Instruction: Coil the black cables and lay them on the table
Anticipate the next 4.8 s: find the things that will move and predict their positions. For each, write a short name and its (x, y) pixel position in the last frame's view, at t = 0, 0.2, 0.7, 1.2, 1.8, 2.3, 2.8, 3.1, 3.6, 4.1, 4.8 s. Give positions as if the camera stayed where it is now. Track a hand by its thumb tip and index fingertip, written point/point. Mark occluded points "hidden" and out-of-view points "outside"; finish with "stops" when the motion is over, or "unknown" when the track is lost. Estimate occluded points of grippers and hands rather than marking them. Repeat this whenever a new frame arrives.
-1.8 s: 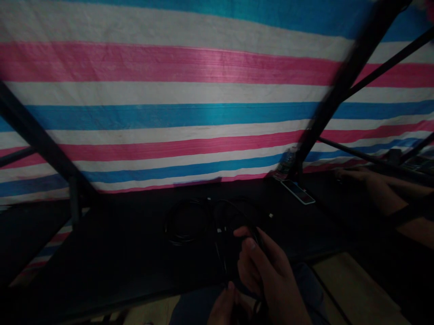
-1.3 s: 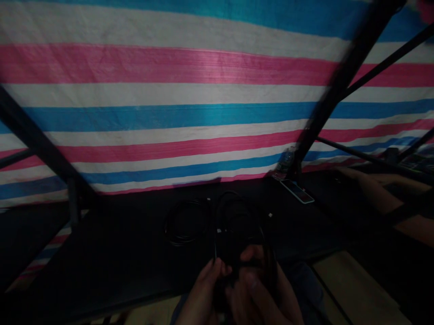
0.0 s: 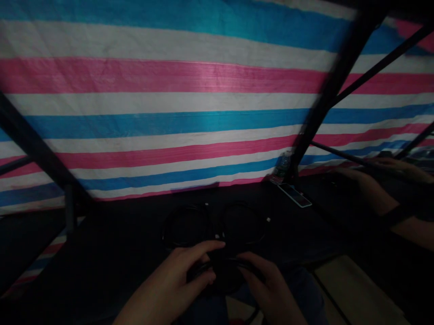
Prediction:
black cable: (224, 275) (220, 285) (210, 276) (195, 263) (209, 239) (237, 269) (244, 243) (248, 226) (244, 225) (249, 224) (249, 224)
left hand: (212, 273)/(223, 245) (217, 278)/(229, 248) (208, 268)/(213, 266) (173, 237)/(167, 238) (161, 211)/(163, 219) (192, 233)/(194, 253) (218, 240)/(213, 239) (236, 223)/(228, 212) (227, 225)/(228, 216) (236, 223)/(229, 212) (245, 241)/(235, 215)
right hand: (237, 266)/(232, 260) (228, 284)/(219, 278) (232, 273)/(229, 255) (233, 280)/(225, 265) (231, 282)/(220, 294) unknown

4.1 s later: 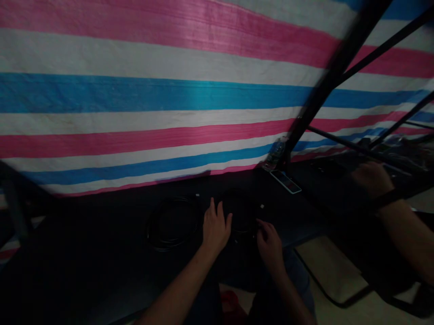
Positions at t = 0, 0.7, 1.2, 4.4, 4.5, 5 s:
black cable: (173, 224) (173, 224) (173, 228) (199, 293) (203, 287) (201, 284)
left hand: (229, 214)/(221, 203) (237, 231)/(227, 206) (173, 246)/(176, 243) (131, 299)/(139, 291) (131, 293)/(140, 289) (128, 293)/(134, 293)
right hand: (259, 230)/(255, 221) (259, 222)/(257, 215) (259, 223)/(256, 218) (263, 277)/(266, 286) (266, 274)/(269, 283) (271, 273)/(271, 279)

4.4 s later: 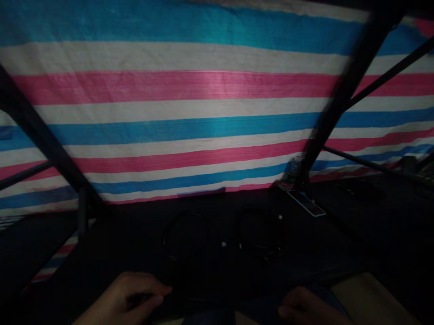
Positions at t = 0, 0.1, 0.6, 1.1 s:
left hand: (157, 294)/(162, 290) (158, 287)/(164, 286) (158, 283)/(160, 285) (184, 300)/(186, 312)
right hand: (282, 307)/(286, 320) (285, 305)/(291, 318) (292, 307)/(294, 315) (267, 321)/outside

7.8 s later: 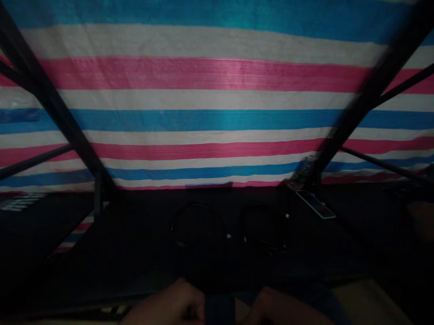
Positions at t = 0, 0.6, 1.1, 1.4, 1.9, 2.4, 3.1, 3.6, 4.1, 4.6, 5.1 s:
black cable: (224, 318) (221, 318) (232, 321) (226, 286) (217, 278) (219, 279) (221, 282) (212, 291) (234, 300) (229, 296) (226, 305)
left hand: (192, 324)/(197, 321) (190, 322)/(191, 317) outside (170, 277)/(150, 297) unknown
right hand: outside (258, 323)/(244, 314) (281, 318)/outside (285, 289)/(288, 303) (319, 276)/(327, 302) unknown

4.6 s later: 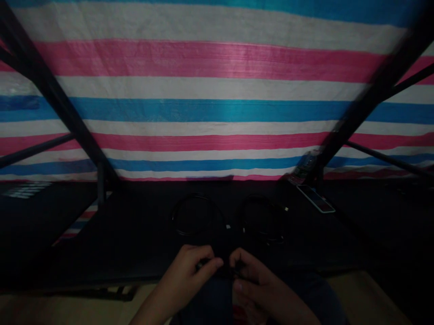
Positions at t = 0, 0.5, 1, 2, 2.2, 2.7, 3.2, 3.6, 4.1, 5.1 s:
black cable: (226, 280) (224, 287) (220, 259) (215, 264) (208, 259) (220, 280) (212, 266) (211, 256) (214, 249) (234, 293)
left hand: (221, 260)/(214, 278) (223, 284)/(220, 294) (190, 228)/(186, 247) (192, 227)/(186, 246) (177, 220)/(170, 240) (208, 246)/(204, 264) (195, 225)/(187, 245) (180, 215)/(171, 235) (178, 215)/(173, 239) (237, 276)/(239, 277)
right hand: (232, 283)/(227, 273) (224, 285)/(229, 297) (257, 248)/(257, 265) (243, 255)/(249, 271) (246, 264)/(246, 281) (234, 255)/(234, 267) (244, 262)/(243, 272) (245, 290)/(235, 300) (221, 312)/(203, 291) (229, 297)/(226, 302)

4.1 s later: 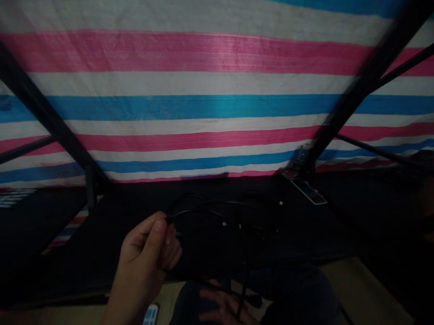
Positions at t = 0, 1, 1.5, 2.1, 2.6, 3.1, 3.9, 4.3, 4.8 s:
black cable: (210, 248) (231, 290) (220, 265) (223, 254) (261, 218) (257, 216) stops
black cable: (192, 215) (192, 215) (192, 215) (192, 215) (192, 215) (192, 215) (184, 228) (183, 239) (185, 243)
left hand: (168, 217)/(164, 243) (233, 274)/(235, 274) (189, 223)/(190, 230) (188, 230)/(189, 223) (235, 215)/(237, 206) (225, 222)/(230, 218) (171, 213)/(174, 208) (172, 221)/(175, 219) (173, 221)/(176, 219)
right hand: (219, 309)/(202, 290) (226, 295)/(224, 300) (250, 237)/(251, 257) (259, 238)/(254, 235) (289, 212)/(291, 207) (282, 213)/(281, 209) (200, 213)/(200, 202) (201, 214)/(195, 215) (202, 215)/(197, 214)

